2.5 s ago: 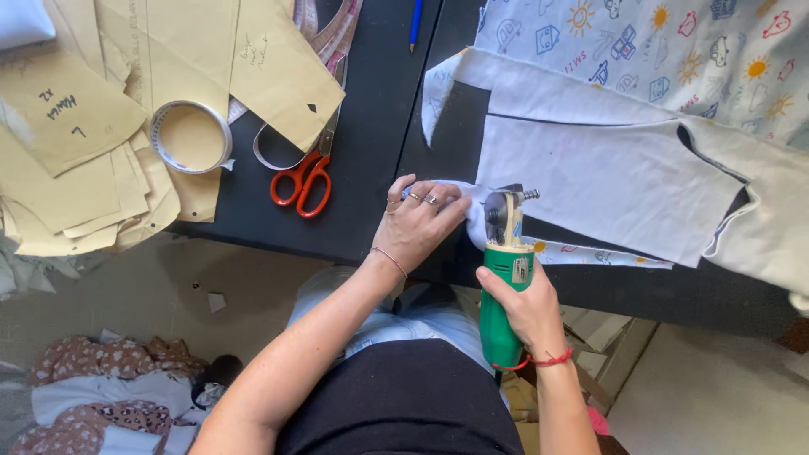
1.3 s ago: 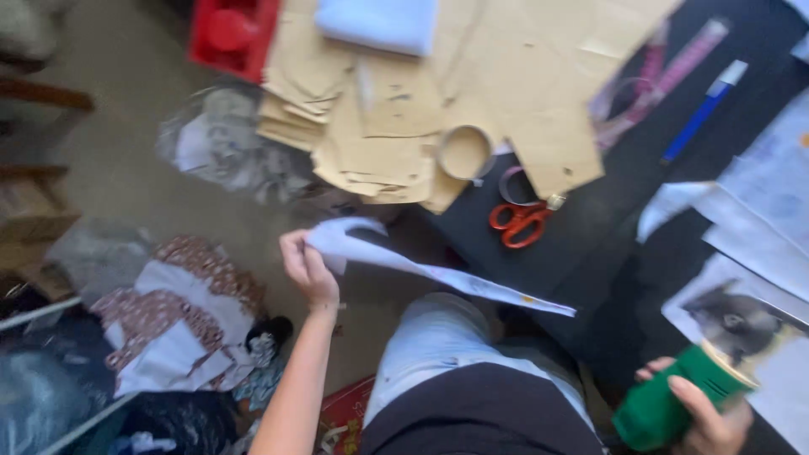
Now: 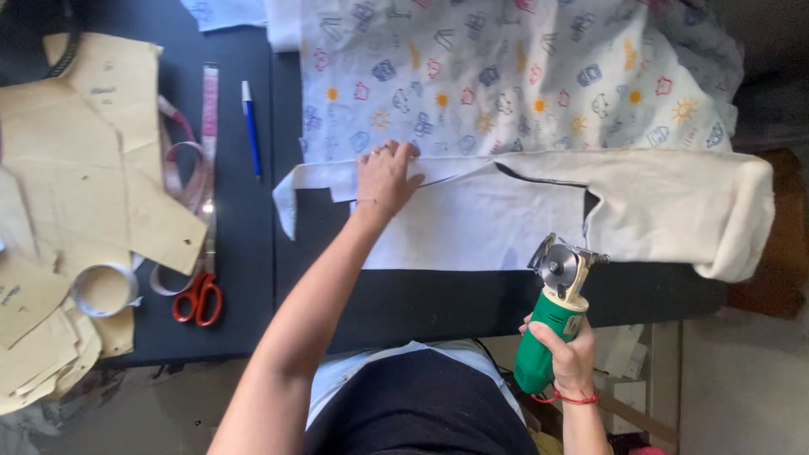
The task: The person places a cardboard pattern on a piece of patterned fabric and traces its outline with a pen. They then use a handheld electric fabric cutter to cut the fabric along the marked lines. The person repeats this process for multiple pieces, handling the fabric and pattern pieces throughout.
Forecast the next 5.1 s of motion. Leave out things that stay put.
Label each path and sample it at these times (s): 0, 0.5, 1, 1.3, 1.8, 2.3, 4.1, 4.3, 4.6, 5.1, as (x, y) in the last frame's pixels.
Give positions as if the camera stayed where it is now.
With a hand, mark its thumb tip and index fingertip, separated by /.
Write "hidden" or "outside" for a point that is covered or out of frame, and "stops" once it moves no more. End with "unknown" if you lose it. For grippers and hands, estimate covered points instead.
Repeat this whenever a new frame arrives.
green electric fabric cutter: (554, 316) (623, 254) (634, 218) (636, 203) (507, 261) (335, 264) (298, 255) (297, 243) stops
wider fabric scrap strip: (411, 171) (411, 171) (419, 178) (415, 175) (303, 330) (39, 436) hidden hidden hidden hidden
cut white fabric piece: (461, 227) (461, 227) (461, 227) (461, 227) (461, 227) (461, 227) (461, 227) (461, 227) (492, 209) (268, 266)
left hand: (419, 178)/(413, 155) (542, 176)/(533, 158) (559, 170)/(543, 157) (548, 189)/(532, 169) (286, 445)/(280, 451) outside unknown
right hand: (533, 324)/(537, 319) (595, 256)/(605, 250) (616, 224)/(623, 213) (615, 208)/(628, 192) (493, 277)/(501, 245) (319, 288)/(352, 259) (306, 267)/(336, 245) (478, 251)/(487, 255) (519, 222)/(515, 235) (302, 303)/(292, 264)

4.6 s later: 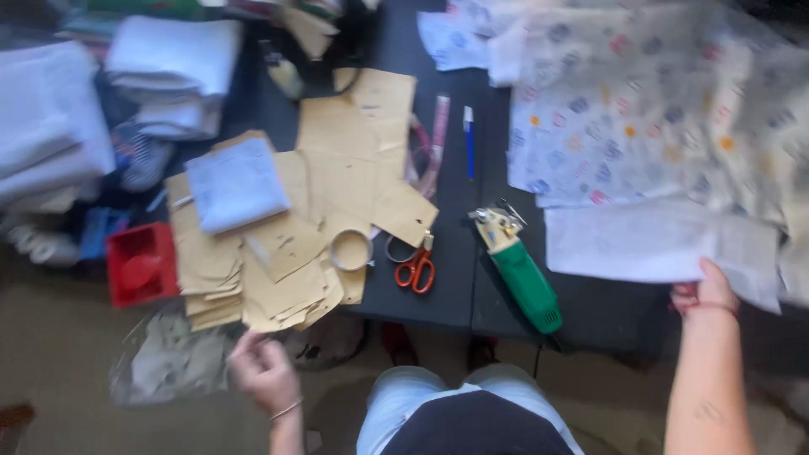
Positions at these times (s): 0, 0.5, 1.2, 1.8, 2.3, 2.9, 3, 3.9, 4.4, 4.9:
cut white fabric piece: (660, 246) (552, 242) (340, 262) (80, 3) (158, 43) (173, 81) (173, 81) hidden hidden hidden
clear plastic bag of scraps: (171, 358) (171, 358) (171, 358) (171, 358) (171, 358) (171, 358) (171, 358) (196, 339) (198, 344) (139, 358)
left hand: (264, 347)/(256, 335) (570, 339)/(571, 279) (305, 249)/(317, 242) (131, 21)/outside (181, 92)/(186, 104) (199, 314)/(193, 315) (211, 377)/(211, 376) (248, 367)/(250, 370) (224, 388)/(232, 381) (191, 383)/(209, 382)
right hand: (702, 259)/(694, 272) (590, 269)/(568, 241) (398, 262)/(396, 212) (470, 295)/(469, 258) (452, 284)/(453, 254) (406, 274)/(399, 248) (380, 276)/(369, 251) (367, 310)/(358, 291) (292, 388)/(289, 378) (127, 365)/(102, 324)

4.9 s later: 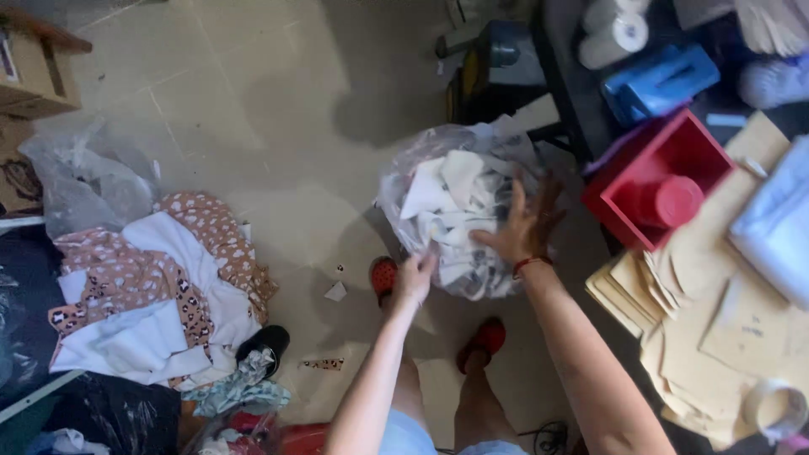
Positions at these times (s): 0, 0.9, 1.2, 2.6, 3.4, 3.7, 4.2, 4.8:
clear plastic bag of scraps: (461, 209) (453, 210) (444, 226) (469, 230) (469, 230) hidden hidden hidden
left hand: (436, 257)/(436, 264) (426, 303)/(422, 316) (425, 306)/(421, 323) (479, 419)/(469, 390) outside outside outside outside
right hand: (477, 223)/(514, 164) (480, 179)/(490, 177) (488, 177)/(492, 166) (582, 407)/(576, 386) outside outside outside outside

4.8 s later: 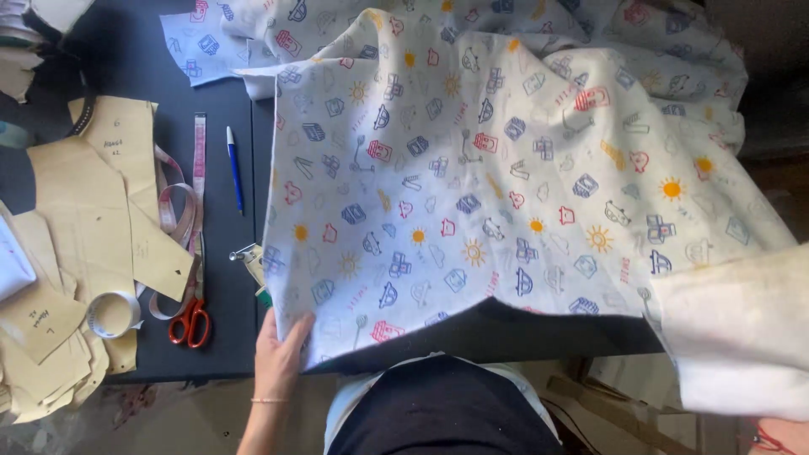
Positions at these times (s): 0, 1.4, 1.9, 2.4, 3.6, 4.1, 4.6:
large printed white fabric: (493, 196) (506, 154) (488, 148) (489, 143) (507, 164) (461, 86) (474, 117)
left hand: (308, 311)/(300, 298) (284, 83)/(287, 48) (284, 61)/(288, 39) (291, 74)/(289, 51) (331, 299)/(341, 297) (284, 182)/(287, 162) (267, 147)/(264, 141)

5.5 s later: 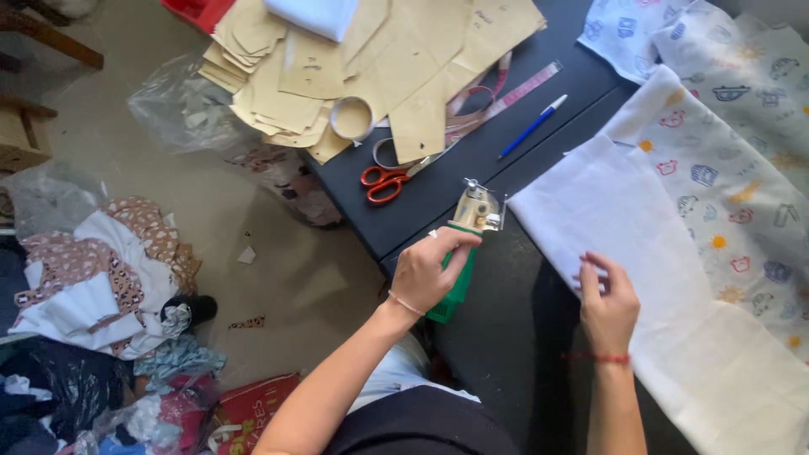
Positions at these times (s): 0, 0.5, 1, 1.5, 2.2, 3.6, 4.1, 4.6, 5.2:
blue pen with white cap: (532, 126) (559, 139) (552, 216) (600, 394) (675, 390) (732, 405) (726, 408) (700, 269) (655, 167)
long tan cardboard pattern: (404, 51) (404, 51) (416, 44) (565, 34) (643, 240) (645, 273) (645, 274) (641, 269) (641, 269)
coiled roll of white tape: (351, 118) (351, 118) (351, 118) (399, 118) (399, 130) stops
left hand: (469, 246)/(481, 243) (399, 137)/(399, 117) (431, 126)/(415, 96) (528, 108)/(540, 97) (636, 293)/(637, 258) (569, 192)/(566, 174) (575, 203)/(594, 201) (610, 272)/(624, 221) (613, 272)/(620, 224)
right hand: (585, 264)/(587, 252) (540, 137)/(548, 148) (518, 205)/(528, 205) (626, 358)/(582, 355) (688, 366)/(693, 366) (717, 375)/(734, 385) (710, 380)/(731, 387) (720, 245)/(678, 238) (633, 150)/(636, 149)

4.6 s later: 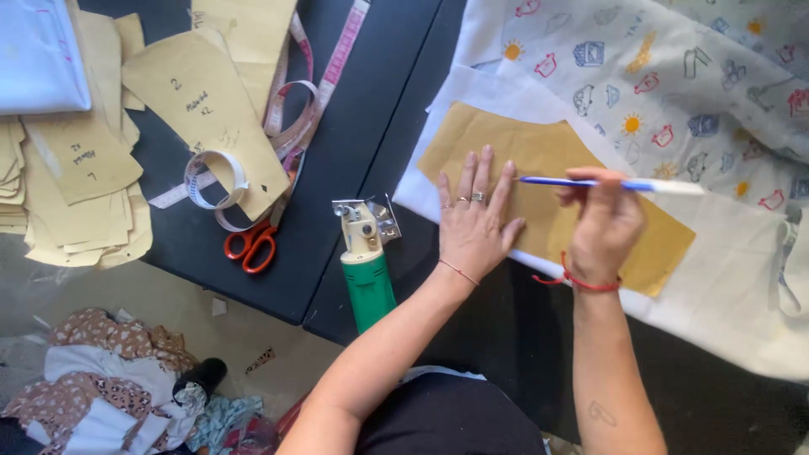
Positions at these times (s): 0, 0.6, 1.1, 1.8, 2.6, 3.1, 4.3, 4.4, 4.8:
blue pen with white cap: (609, 185) (518, 67) (570, 118) (681, 192) (709, 290) (716, 313) (652, 271) (546, 234) (496, 229)
left hand: (523, 223)/(512, 164) (526, 221)/(512, 165) (528, 222)/(517, 162) (535, 225)/(526, 165) (654, 265)/(689, 247) (580, 260)/(599, 249) (453, 159)/(459, 169) (444, 153)/(456, 168) (436, 154)/(455, 165)
right hand: (612, 174)/(570, 172) (482, 81)/(487, 74) (541, 116)/(542, 113) (653, 181)/(654, 178) (705, 269)/(715, 268) (692, 296)/(698, 291) (620, 261)/(623, 256) (528, 227)/(520, 219) (476, 219)/(472, 217)

